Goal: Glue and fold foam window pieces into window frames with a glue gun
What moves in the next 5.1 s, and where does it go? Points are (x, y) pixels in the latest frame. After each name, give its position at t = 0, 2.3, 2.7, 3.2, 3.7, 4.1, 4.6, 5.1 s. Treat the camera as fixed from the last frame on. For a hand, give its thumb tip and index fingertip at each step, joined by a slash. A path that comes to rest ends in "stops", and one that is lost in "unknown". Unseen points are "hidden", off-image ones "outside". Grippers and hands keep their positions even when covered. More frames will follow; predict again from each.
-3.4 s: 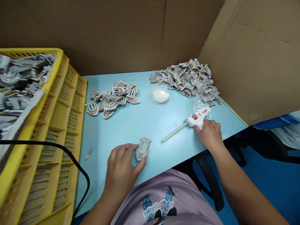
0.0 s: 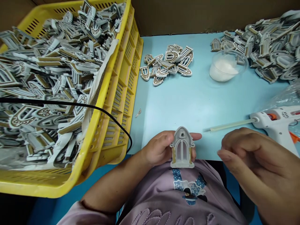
arched foam window piece: (182, 148) (188, 147) (187, 148) (209, 151) outside hidden hidden hidden
left hand: (170, 133)/(199, 137) (177, 133)/(195, 125) (175, 132)/(194, 124) (209, 155)/(206, 139) (192, 138)/(194, 124) (194, 145)/(198, 128) (197, 143)/(196, 128) (199, 142)/(198, 130)
right hand: (218, 151)/(236, 162) (248, 137)/(243, 149) (241, 134)/(242, 154) (209, 161)/(203, 137) outside (266, 23)/(277, 2) (169, 54)/(171, 48) (182, 45)/(187, 31)

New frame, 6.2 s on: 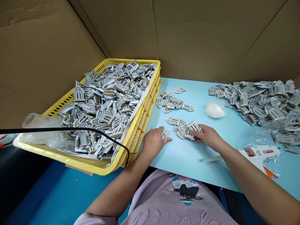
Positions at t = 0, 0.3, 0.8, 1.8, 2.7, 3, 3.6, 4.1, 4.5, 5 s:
arched foam window piece: (165, 134) (167, 134) (176, 141) hidden (174, 133) stops
arched foam window piece: (187, 132) (197, 122) (187, 138) (182, 137) hidden hidden (179, 129) stops
arched foam window piece: (190, 131) (199, 121) (190, 137) (199, 140) (194, 142) (190, 138) (188, 130) stops
arched foam window piece: (194, 128) (202, 121) (193, 136) (199, 132) (202, 132) (200, 139) (197, 132) stops
arched foam window piece: hidden (192, 125) (192, 124) (192, 124) (192, 124) (192, 124) (191, 124) (213, 135) (207, 131) (207, 131)
arched foam window piece: (173, 121) (173, 121) (173, 121) (173, 121) (173, 121) (173, 121) (173, 121) (177, 117) (180, 113) (180, 131)
arched foam window piece: hidden (180, 122) (180, 122) (180, 122) (180, 122) (180, 122) (180, 122) (184, 120) (188, 120) (195, 120)
left hand: (171, 139)/(164, 129) (166, 135)/(169, 131) (176, 149)/(178, 136) (179, 149)/(182, 143) (191, 148)/(190, 149) (187, 144)/(189, 143) unknown
right hand: (191, 130)/(192, 132) (200, 123)/(200, 123) (190, 140)/(188, 137) (197, 134)/(196, 131) (207, 133)/(202, 130) (209, 143)/(198, 141) (191, 125)/(186, 119) (214, 139)/(213, 137) (203, 129)/(202, 128) (194, 118)/(193, 120)

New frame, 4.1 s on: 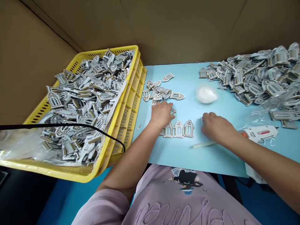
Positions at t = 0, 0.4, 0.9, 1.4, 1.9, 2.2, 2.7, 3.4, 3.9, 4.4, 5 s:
arched foam window piece: (204, 122) (198, 119) stops
arched foam window piece: (165, 108) (167, 104) (166, 124) (168, 131) (167, 123) (165, 127) (163, 133) (159, 142) (161, 139) (160, 135) (161, 137)
arched foam window piece: (172, 111) (175, 111) (180, 110) (177, 131) (176, 121) (194, 113) (203, 126) (175, 141) (172, 139) (170, 136) (170, 137)
left hand: (173, 116)/(172, 106) (168, 107)/(171, 100) (164, 115)/(163, 107) (168, 142)/(168, 128) (169, 130)/(169, 119) (162, 130)/(159, 116) (159, 130)/(158, 119) (154, 143)/(152, 145) (158, 141)/(154, 146) (157, 136)/(153, 140) (168, 114)/(166, 103)
right hand: (206, 126)/(205, 124) (192, 118)/(191, 117) (179, 108)/(179, 110) (178, 136)/(175, 135) (178, 121)/(173, 117) (197, 113)/(196, 114) (204, 127)/(203, 128) (183, 142)/(177, 143) (174, 146)/(169, 140) (173, 142)/(169, 136) (203, 92)/(206, 90)

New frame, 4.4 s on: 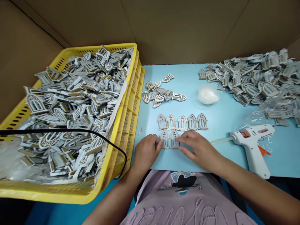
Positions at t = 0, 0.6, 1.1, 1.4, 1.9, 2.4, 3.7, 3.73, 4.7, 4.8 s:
small translucent plastic panes: hidden hidden (212, 90) (180, 127) (161, 123) (149, 133) (157, 121) (157, 120) (168, 119) (168, 120)
left hand: (161, 140)/(157, 145) (175, 117)/(171, 106) (177, 122)/(178, 117) (184, 130)/(186, 137) (163, 138)/(165, 139) (151, 134)/(160, 135) (160, 138)/(164, 136) (160, 138)/(164, 136) (175, 140)/(174, 142) (175, 140)/(173, 142)
right hand: (181, 146)/(175, 140) (205, 94)/(208, 91) (213, 94)/(213, 94) (183, 128)/(183, 128) (166, 121)/(165, 123) (159, 129)/(156, 132) (160, 122)/(159, 119) (160, 122)/(159, 119) (174, 120)/(168, 118) (173, 122)/(169, 119)

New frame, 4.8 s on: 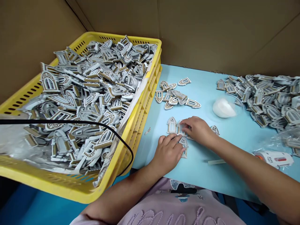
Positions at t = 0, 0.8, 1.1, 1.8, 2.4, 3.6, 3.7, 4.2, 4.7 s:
small translucent plastic panes: (182, 126) (188, 128) (195, 138) (194, 132) stops
left hand: (184, 148)/(181, 150) (185, 149)/(181, 150) (198, 152)/(192, 141) (195, 151)/(194, 141) (193, 151)/(193, 140) (212, 153)/(210, 156) (210, 159)/(210, 161) (206, 156)/(208, 155) (205, 158)/(203, 158)
right hand: (184, 128)/(179, 125) (187, 132)/(183, 126) (197, 134)/(195, 136) (195, 130)/(191, 129) (219, 108)/(217, 105) (221, 133)/(218, 125) (218, 133)/(213, 126) (214, 132)/(211, 132) (208, 133)/(205, 134)

